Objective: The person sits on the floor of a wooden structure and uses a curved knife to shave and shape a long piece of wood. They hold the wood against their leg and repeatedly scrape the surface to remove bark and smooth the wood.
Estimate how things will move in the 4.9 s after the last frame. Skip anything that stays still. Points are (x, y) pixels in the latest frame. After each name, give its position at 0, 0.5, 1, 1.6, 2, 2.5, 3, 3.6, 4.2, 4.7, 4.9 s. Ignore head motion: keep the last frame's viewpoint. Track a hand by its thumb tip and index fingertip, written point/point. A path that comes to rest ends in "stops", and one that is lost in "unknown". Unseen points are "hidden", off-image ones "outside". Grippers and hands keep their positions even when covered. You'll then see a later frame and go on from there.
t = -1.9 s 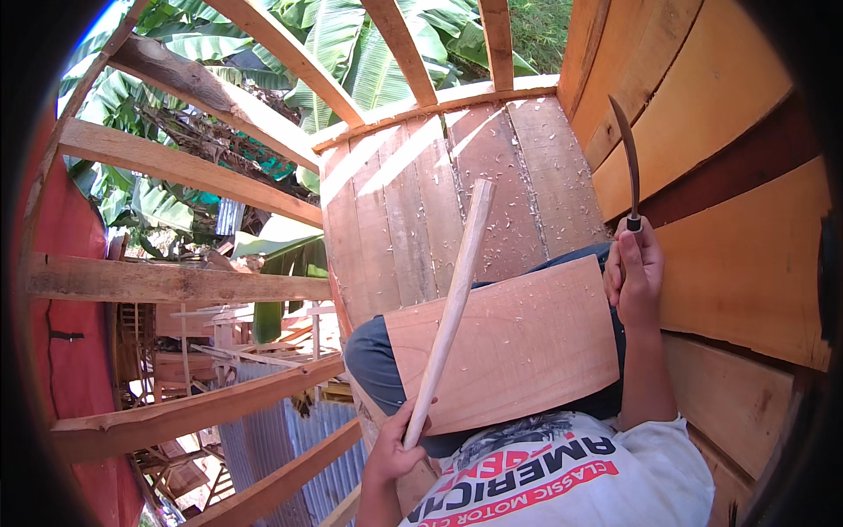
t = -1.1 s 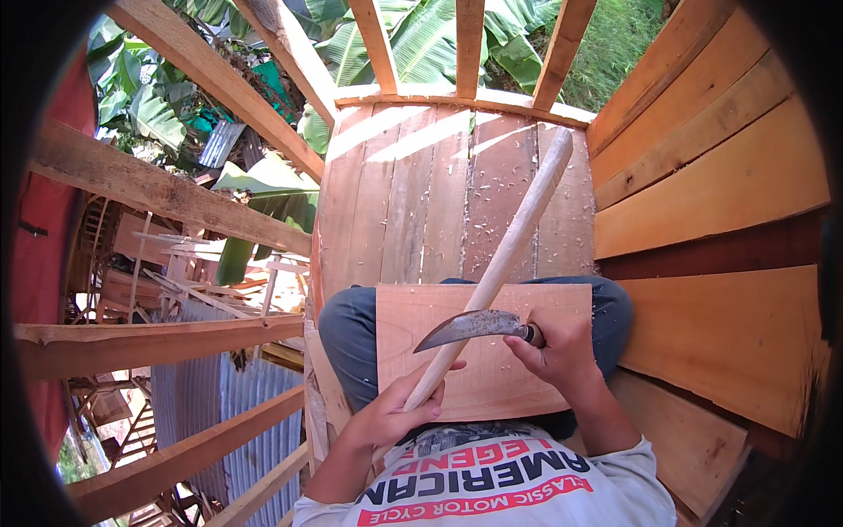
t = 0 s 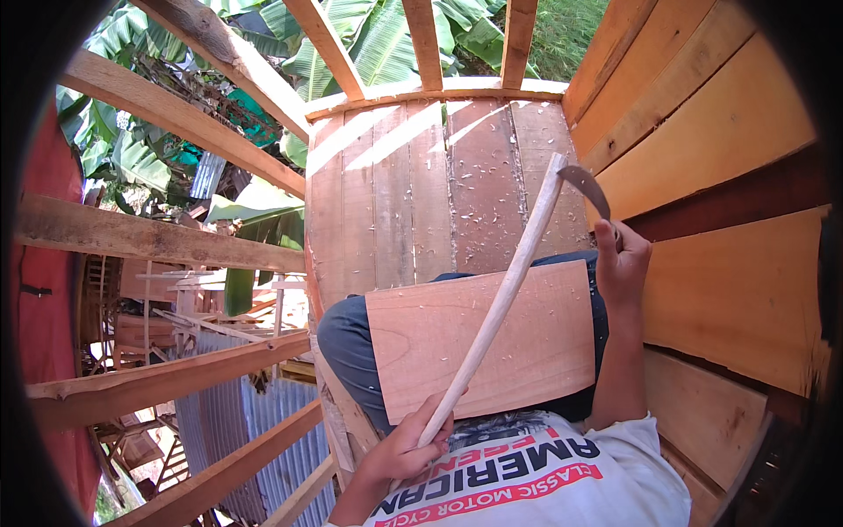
long pale wooden slat: (503, 300) (510, 320) (527, 322) (305, 213) (322, 329) (429, 308) (409, 330) (439, 337) (444, 355) stops
curved knife: (595, 200) (603, 210) (618, 214) (574, 286) (630, 256) (643, 211) (649, 219) (478, 341) (465, 372) (536, 247) (461, 375)
left hand: (444, 452)/(459, 389) (457, 461)/(470, 403) (461, 461)/(473, 401) (445, 316)/(421, 261) (434, 321)/(388, 272) (489, 410)/(485, 370) (409, 376)/(365, 369) (436, 443)/(412, 435) (438, 450)/(415, 451) stops
right hand: (589, 221)/(608, 252) (595, 236)/(615, 265) (610, 241)/(624, 271) (539, 330)/(544, 344) (555, 294)/(576, 305) (591, 247)/(605, 260) (637, 216)/(610, 248) (487, 350)/(527, 338) (476, 376)/(512, 354) (537, 266)/(578, 271) (480, 375)/(520, 358)

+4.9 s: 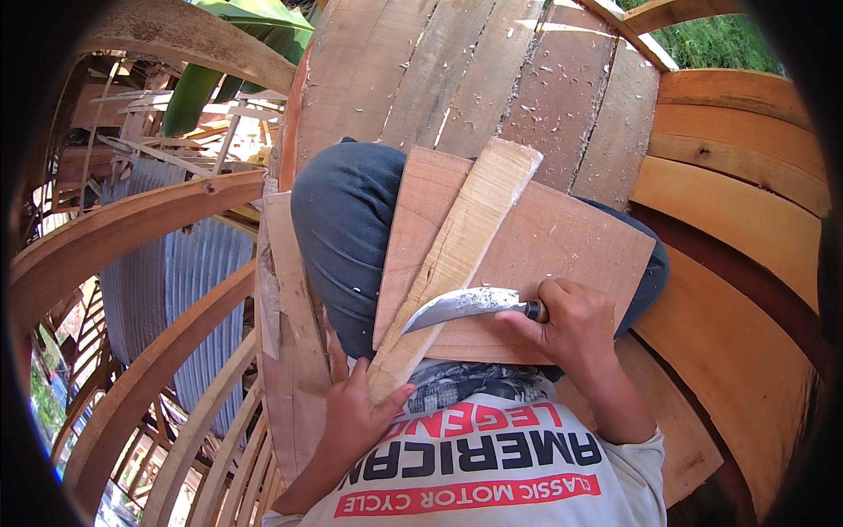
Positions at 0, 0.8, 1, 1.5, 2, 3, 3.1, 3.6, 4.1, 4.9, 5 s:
long pale wooden slat: (452, 263) (453, 278) (453, 259) (449, 260) (447, 250) (441, 255) (441, 254) (438, 251) (433, 250) (442, 268) (410, 215)
curved knife: (479, 302) (690, 178) (548, 258) (500, 278) (500, 262) (536, 212) (539, 213) (543, 205) (527, 211) (686, 188) (624, 218)
left hand: (412, 385)/(378, 372) (409, 392)/(382, 374) (415, 384)/(393, 362) (407, 384)/(391, 359) (409, 377)/(394, 362) (403, 383)/(394, 362) (404, 384)/(395, 362) (402, 380)/(393, 362) (404, 379)/(393, 359) (396, 407)/(366, 382) (389, 389)/(352, 362)
right hand: (507, 313)/(557, 310) (684, 192)/(689, 237) (564, 273)/(601, 281) (519, 292)/(567, 293) (516, 276)/(568, 270) (531, 246)/(578, 250) (550, 233)/(596, 243) (554, 223)/(598, 232) (538, 237)/(582, 245) (669, 208)/(669, 243) (628, 239)/(643, 262)

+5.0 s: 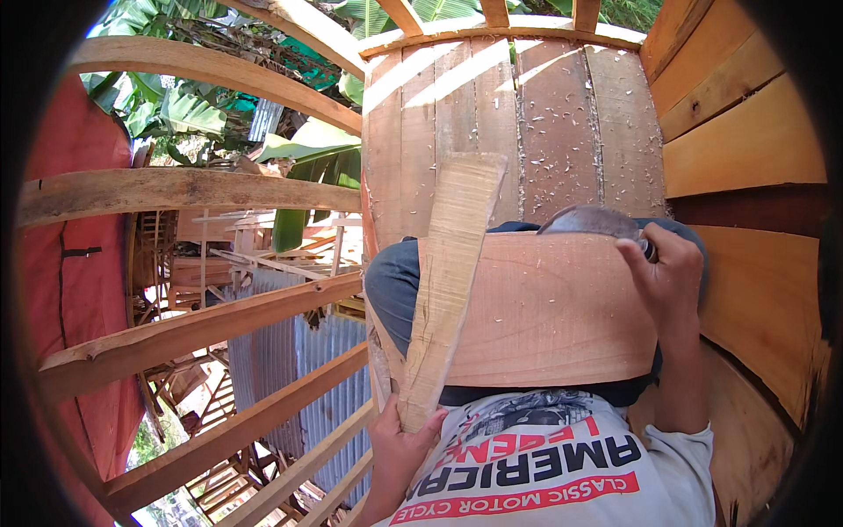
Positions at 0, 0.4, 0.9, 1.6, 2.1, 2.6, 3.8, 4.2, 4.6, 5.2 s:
long pale wooden slat: (447, 283) (489, 227) (478, 249) (474, 250) (490, 251) (503, 291) (502, 272) (507, 269) (504, 278) (524, 287)
curved knife: (606, 224) (567, 264) (573, 257) (562, 267) (548, 284) (681, 159) (567, 243) (548, 279) (673, 218) (712, 184)
left hand: (445, 413)/(420, 395) (456, 390)/(419, 373) (454, 387)/(423, 371) (454, 383)/(425, 371) (471, 383)/(447, 370) (472, 401)/(452, 385) (478, 389)/(459, 372) (476, 385)/(448, 371) (474, 392)/(449, 380) (485, 403)/(461, 378)
right hand: (611, 241)/(649, 256) (571, 283)/(629, 280) (590, 273)/(631, 276) (579, 283)/(621, 287) (577, 283)/(623, 283) (671, 185)/(689, 224) (583, 255)/(627, 259) (571, 290)/(620, 295) (671, 237)/(696, 268) (715, 203)/(719, 245)

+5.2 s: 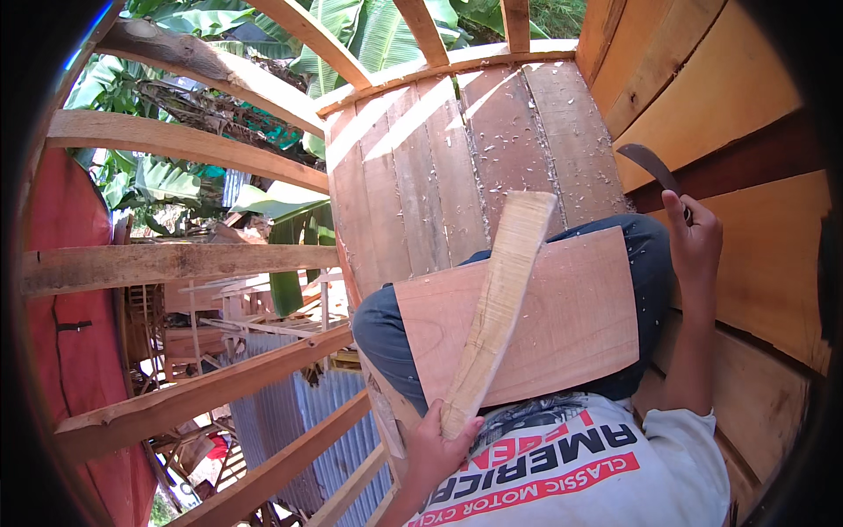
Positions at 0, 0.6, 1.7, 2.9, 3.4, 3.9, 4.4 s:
long pale wooden slat: (501, 310) (477, 235) (526, 264) (516, 271) (518, 278) (501, 268) (510, 262)
curved knife: (659, 171) (556, 278) (550, 251) (523, 287) (526, 264) (497, 311) (491, 316)
left hand: (484, 422)/(457, 404) (480, 410)/(503, 368) (499, 414)/(510, 377) (492, 412)/(498, 372) (494, 413)/(500, 373) (490, 410)/(494, 366) (501, 403)/(508, 360)
right hand: (663, 188)/(678, 226) (549, 297)/(578, 291) (560, 271)/(604, 261) (533, 293)/(564, 284) (524, 280)/(560, 274) (518, 272)/(553, 262) (514, 281)/(543, 264)

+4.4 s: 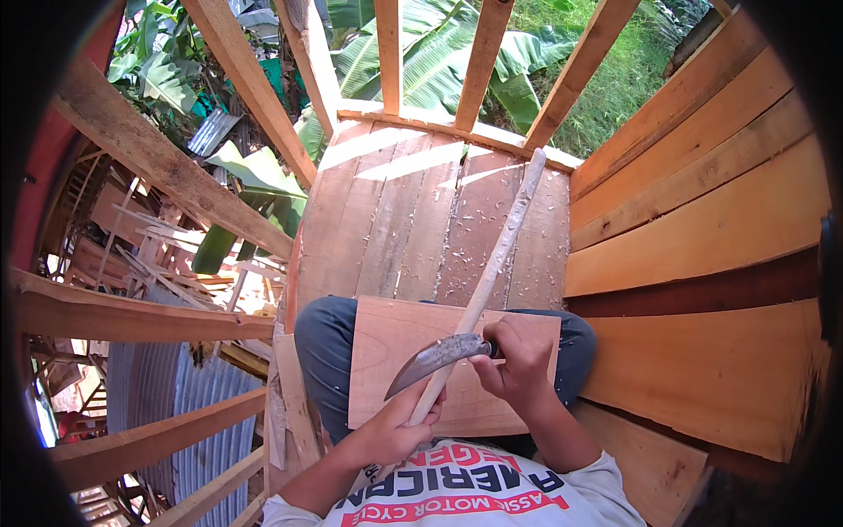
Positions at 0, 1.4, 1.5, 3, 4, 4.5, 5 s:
long pale wooden slat: (472, 314) (470, 319) (474, 322) (468, 326) (445, 308) (433, 310) (446, 300)
curved knife: (445, 352) (506, 288) (507, 297) (564, 252) (474, 321) (505, 277) (464, 319)
left hand: (428, 432)/(444, 394) (417, 445)/(438, 403) (418, 445)/(440, 403) (390, 449)/(409, 420) (372, 426)/(377, 379) (367, 427)/(370, 384) (376, 420)/(372, 371)
right hand: (478, 328)/(501, 323) (503, 319)/(521, 319) (497, 330)/(515, 328) (538, 298)/(542, 306) (484, 332)/(503, 329) (493, 323)/(510, 324) (475, 336)/(492, 332)

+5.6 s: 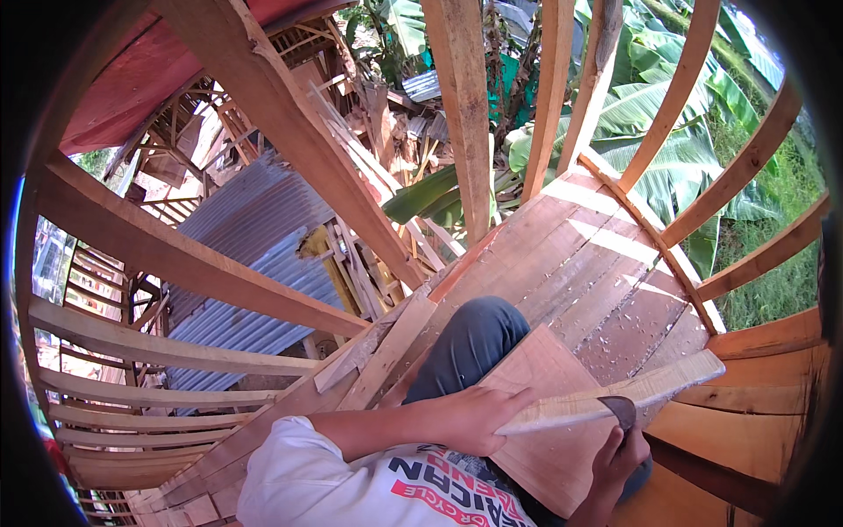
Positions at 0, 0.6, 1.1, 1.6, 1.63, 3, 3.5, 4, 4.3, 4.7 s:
long pale wooden slat: (586, 407) (598, 386) (595, 380) (598, 385) (601, 386) (609, 390) (626, 394) (632, 387) (623, 396) (621, 391)
curved knife: (623, 412) (646, 389) (654, 383) (658, 385) (657, 385) (611, 410) (608, 414) (625, 410) (685, 402) (683, 407)
left hand: (497, 433)/(533, 390) (487, 434)/(515, 394) (487, 431)/(515, 393) (489, 434)/(519, 396) (491, 435)/(520, 396) (487, 433)/(525, 398) (504, 436)/(541, 398) (508, 433)/(549, 397) (502, 437)/(544, 402) (492, 429)/(539, 404)
right hand: (631, 420)/(628, 429) (633, 410)/(636, 423) (638, 404)/(640, 417) (643, 401)/(647, 418) (645, 401)/(648, 418) (619, 420)/(628, 433) (636, 419)/(641, 431) (659, 414)/(660, 429) (674, 418)/(663, 433) (658, 450)/(657, 446)

